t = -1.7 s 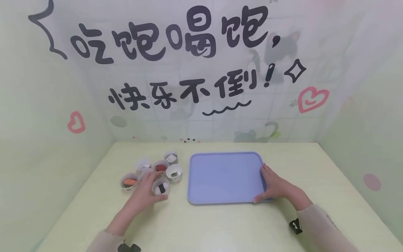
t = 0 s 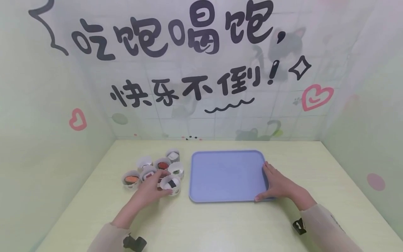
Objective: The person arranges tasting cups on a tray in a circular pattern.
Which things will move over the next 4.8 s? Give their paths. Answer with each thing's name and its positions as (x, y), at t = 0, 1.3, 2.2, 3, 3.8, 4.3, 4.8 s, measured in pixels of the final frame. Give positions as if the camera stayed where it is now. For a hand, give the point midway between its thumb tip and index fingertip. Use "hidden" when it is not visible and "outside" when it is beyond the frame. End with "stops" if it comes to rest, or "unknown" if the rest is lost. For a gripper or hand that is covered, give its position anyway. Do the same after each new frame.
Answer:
paper cup with white sushi and black seaweed band: (171, 185) (194, 173) (206, 165) (213, 153) (221, 150) (226, 155) (226, 155)
left hand: (165, 182) (189, 170) (201, 163) (208, 150) (216, 148) (220, 152) (220, 152)

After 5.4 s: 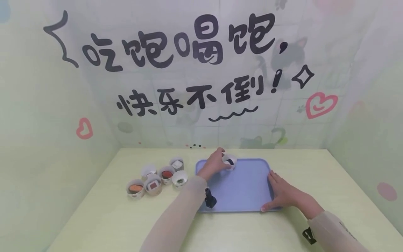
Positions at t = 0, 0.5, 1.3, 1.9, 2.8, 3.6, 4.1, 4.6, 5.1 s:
left hand: (222, 158) (217, 155) (202, 157) (189, 162) (185, 172) (173, 173) (174, 176) (180, 175) (181, 174)

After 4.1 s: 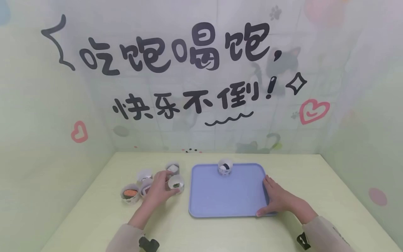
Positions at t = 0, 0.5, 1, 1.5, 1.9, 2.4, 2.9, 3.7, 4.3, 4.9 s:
paper cup with green-topped sushi: (176, 185) (183, 183) (183, 182) (183, 182) (183, 181) (188, 178) (194, 178) (204, 178) (216, 179) (225, 179)
left hand: (170, 180) (176, 180) (177, 178) (178, 178) (178, 178) (182, 174) (188, 175) (198, 175) (210, 176) (220, 177)

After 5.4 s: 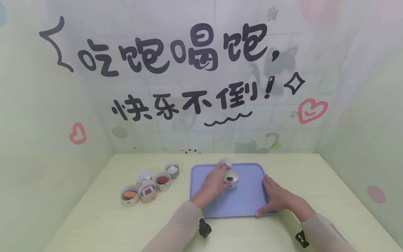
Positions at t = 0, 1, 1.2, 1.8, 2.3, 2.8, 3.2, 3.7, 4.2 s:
left hand: (225, 177) (230, 174) (231, 174) (232, 175) (230, 174) (227, 170) (230, 170) (217, 170) (198, 174)

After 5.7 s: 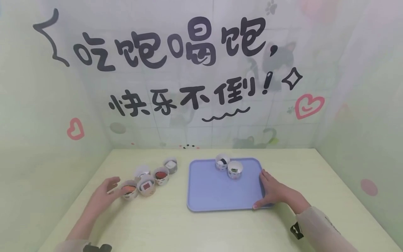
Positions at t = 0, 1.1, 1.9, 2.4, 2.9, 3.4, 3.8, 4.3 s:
paper cup with orange salmon sushi: (128, 190) (127, 192) (125, 190) (127, 188) (131, 186) (140, 185) (152, 186) (167, 186)
left hand: (118, 182) (121, 188) (118, 187) (121, 185) (125, 183) (135, 182) (146, 182) (161, 183)

